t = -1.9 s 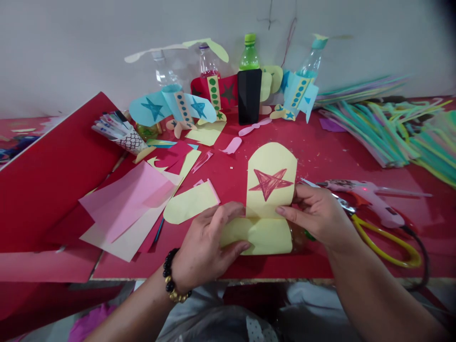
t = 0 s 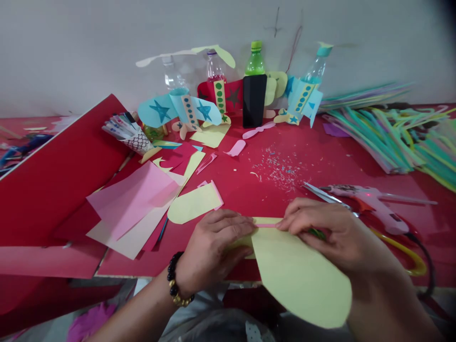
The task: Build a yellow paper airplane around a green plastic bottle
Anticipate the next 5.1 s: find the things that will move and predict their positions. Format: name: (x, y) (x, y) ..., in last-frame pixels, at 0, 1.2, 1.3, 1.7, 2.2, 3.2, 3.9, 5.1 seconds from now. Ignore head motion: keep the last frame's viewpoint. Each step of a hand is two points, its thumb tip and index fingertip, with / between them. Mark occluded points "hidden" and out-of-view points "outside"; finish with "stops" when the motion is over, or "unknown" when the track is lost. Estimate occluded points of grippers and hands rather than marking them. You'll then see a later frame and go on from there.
yellow paper wing with red star: (301, 274) (277, 266) (277, 266) (278, 272) (278, 273) (275, 261) (269, 181) (255, 190)
left hand: (251, 247)/(261, 229) (248, 248)/(260, 232) (249, 249)/(259, 231) (249, 248)/(260, 229) (244, 246)/(263, 230) (250, 242)/(263, 223) (259, 199)/(240, 209) (267, 245)/(267, 216)
right hand: (295, 238)/(289, 240) (284, 225)/(288, 233) (284, 225)/(288, 233) (283, 225)/(291, 233) (283, 225)/(291, 234) (298, 248)/(271, 223) (283, 222)/(271, 209) (281, 245)/(268, 209)

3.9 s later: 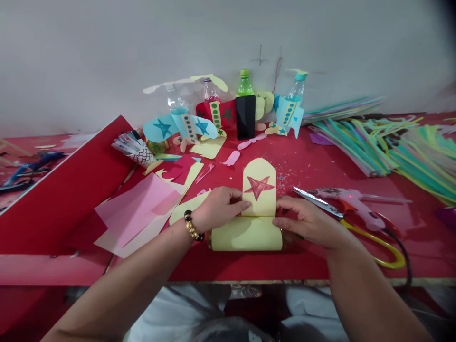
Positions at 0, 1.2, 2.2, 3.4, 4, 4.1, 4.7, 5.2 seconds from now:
yellow paper wing with red star: (259, 187) (249, 195) (247, 200) (246, 204) (248, 208) (247, 208) (245, 196) (245, 195)
yellow paper wing with red star: (185, 209) (185, 209) (185, 209) (185, 209) (185, 209) (185, 209) (198, 209) (198, 213)
left hand: (251, 203)/(235, 213) (259, 243)/(259, 218) (248, 244)/(239, 223) (248, 245)/(247, 224) (251, 245)/(258, 223) (252, 245)/(258, 224) (198, 227)/(198, 213) (188, 229)/(196, 220)
right hand: (272, 222)/(263, 212) (272, 243)/(260, 212) (274, 246)/(260, 214) (274, 250)/(258, 218) (273, 252)/(256, 221) (273, 252)/(256, 221) (275, 250)/(258, 213) (277, 244)/(266, 209)

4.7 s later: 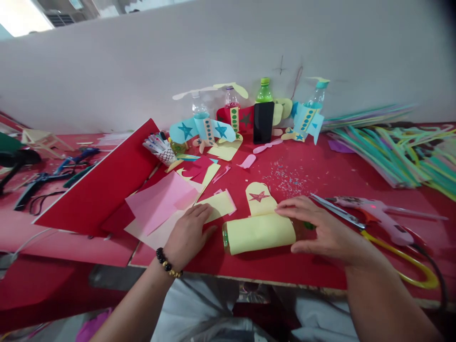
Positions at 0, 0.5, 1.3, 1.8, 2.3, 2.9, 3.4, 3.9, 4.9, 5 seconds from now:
yellow paper wing with red star: (216, 206) (215, 210) (207, 230) (261, 304) outside (284, 333) (282, 299) (302, 273) (329, 291) (338, 300)
left hand: (215, 223)/(215, 210) (205, 224)/(213, 217) (192, 244)/(197, 224) (222, 320)/(241, 271) (278, 289)/(271, 286) (249, 262)/(257, 257) (258, 251)/(266, 250) (257, 244)/(265, 243) (252, 250)/(259, 242) (256, 253)/(263, 238)
right hand: (292, 251)/(275, 214) (293, 246)/(283, 211) (298, 272)/(300, 233) (298, 287)/(287, 271) (291, 292)/(273, 277) (303, 274)/(296, 270) (298, 257)/(290, 251) (297, 235)/(292, 238) (309, 243)/(305, 248) (313, 250)/(308, 256)

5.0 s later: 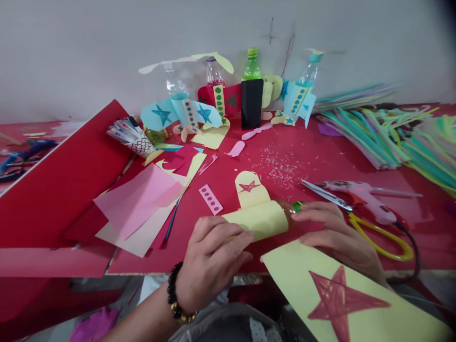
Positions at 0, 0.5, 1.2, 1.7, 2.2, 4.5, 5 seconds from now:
yellow paper wing with red star: (338, 298) (400, 290) (358, 241) (313, 298) (293, 290) (279, 312) (279, 317)
pink hot glue gun: (365, 195) (365, 195) (365, 195) (365, 195) (365, 195) (345, 297) (356, 299)
left hand: (248, 251)/(255, 235) (268, 297)/(254, 262) (219, 334)/(204, 341) (246, 251)/(247, 225) (252, 243)/(259, 246) (256, 271)/(254, 283) (255, 273)/(253, 284)
right hand: (309, 243)/(303, 250) (335, 274)/(324, 264) (338, 282)/(334, 264) (305, 249)/(298, 251) (300, 234)/(295, 230) (324, 327)/(306, 289) unknown

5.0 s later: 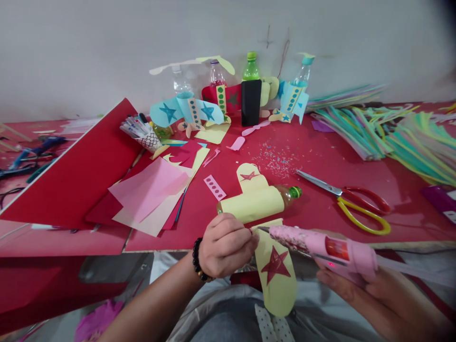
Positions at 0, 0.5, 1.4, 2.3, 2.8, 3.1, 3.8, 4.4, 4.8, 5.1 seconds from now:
yellow paper wing with red star: (276, 267) (276, 269) (277, 272) (293, 275) (290, 269) (294, 263) (296, 251) (294, 246) (293, 241) (293, 238)
pink hot glue gun: (336, 252) (343, 251) (358, 245) (354, 175) (333, 175) stops
left hand: (256, 238)/(255, 246) (254, 240)/(257, 245) (249, 243)/(254, 248) (256, 236)/(260, 237) (261, 233)/(263, 233) (258, 227)/(263, 229) (258, 222)/(264, 223) (256, 220)/(262, 220) (253, 219)/(257, 219) (253, 217)/(257, 217)

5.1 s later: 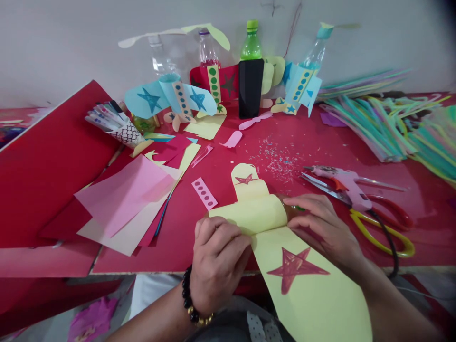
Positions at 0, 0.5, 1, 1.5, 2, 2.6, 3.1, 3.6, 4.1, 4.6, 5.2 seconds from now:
yellow paper wing with red star: (247, 181) (247, 181) (247, 181) (247, 181) (247, 181) (247, 179) (244, 177) (244, 173) (239, 168) (233, 169) (233, 169)
yellow paper wing with red star: (299, 273) (297, 271) (297, 271) (295, 269) (295, 268) (292, 256) (266, 199) (264, 198) (261, 191) (257, 186) (258, 182)
left hand: (248, 239)/(253, 241) (247, 238)/(253, 239) (247, 238)/(254, 239) (247, 238)/(253, 238) (245, 237)/(253, 238) (246, 234)/(253, 235) (245, 222)/(246, 225) (247, 221)/(247, 216) (258, 221)/(256, 211) (262, 220)/(254, 212) (262, 218)/(252, 206)
right hand: (293, 226)/(290, 228) (293, 225)/(290, 227) (294, 226)/(291, 228) (294, 226)/(290, 228) (293, 228)/(290, 228) (290, 227)/(292, 229) (287, 215)/(289, 220) (287, 213)/(289, 218) (288, 215)/(288, 215) (273, 215)/(274, 201) (268, 214)/(271, 202)

